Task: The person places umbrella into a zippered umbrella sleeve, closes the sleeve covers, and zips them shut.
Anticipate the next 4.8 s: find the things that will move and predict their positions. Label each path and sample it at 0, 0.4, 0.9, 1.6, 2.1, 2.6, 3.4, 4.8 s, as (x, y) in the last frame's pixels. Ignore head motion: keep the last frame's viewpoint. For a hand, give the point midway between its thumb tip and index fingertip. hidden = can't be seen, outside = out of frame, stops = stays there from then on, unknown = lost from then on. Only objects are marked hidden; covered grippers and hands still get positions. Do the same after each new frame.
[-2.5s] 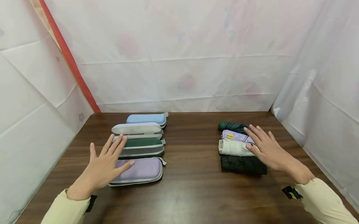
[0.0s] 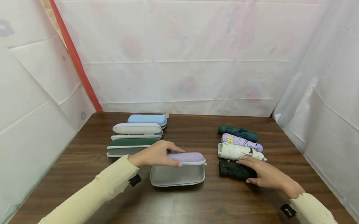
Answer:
purple zippered case: (178, 169) (187, 164) (188, 163) (190, 163) (192, 164) (192, 165) (192, 165) (193, 169)
black folded umbrella: (241, 170) (242, 170) (241, 171) (220, 169) (202, 169) (192, 170) (191, 170) hidden
left hand: (178, 160) (188, 153) (189, 152) (190, 152) (192, 152) (193, 152) (194, 153) (192, 165)
right hand: (237, 172) (237, 173) (237, 172) (217, 170) (200, 170) (188, 169) (187, 171) (189, 168)

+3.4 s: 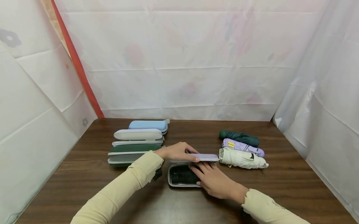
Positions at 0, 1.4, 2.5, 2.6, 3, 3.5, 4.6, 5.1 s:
left hand: (195, 158) (193, 171) (173, 165) (172, 165) (169, 164) (165, 162) (167, 169) (174, 172)

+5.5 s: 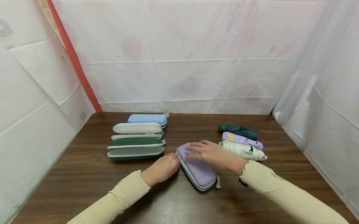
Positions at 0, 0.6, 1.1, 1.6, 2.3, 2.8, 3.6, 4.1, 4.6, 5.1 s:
left hand: (173, 166) (174, 164) (173, 165) (169, 168) (163, 168) (160, 168) (160, 175) (162, 178) (167, 181) (163, 175)
right hand: (188, 158) (189, 165) (190, 168) (190, 168) (191, 166) (190, 165) (189, 165) (189, 165) (188, 165) (197, 165)

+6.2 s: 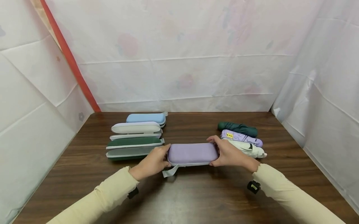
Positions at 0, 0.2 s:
purple zippered case: (193, 154) (193, 145)
left hand: (166, 155) (167, 145)
right hand: (203, 153) (204, 145)

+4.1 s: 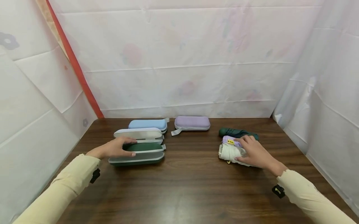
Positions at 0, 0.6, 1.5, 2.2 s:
dark green zippered case: (137, 154) (137, 154) (138, 159) (164, 158)
left hand: (131, 149) (132, 152) (134, 152) (161, 148)
right hand: (230, 149) (233, 157) stops

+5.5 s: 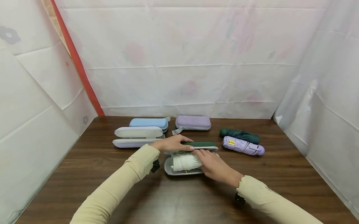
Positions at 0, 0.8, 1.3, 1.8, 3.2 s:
left hand: (189, 145) (190, 146) (191, 149) (191, 149) (191, 154)
right hand: (191, 159) (191, 162) (213, 151) (208, 169) (208, 158)

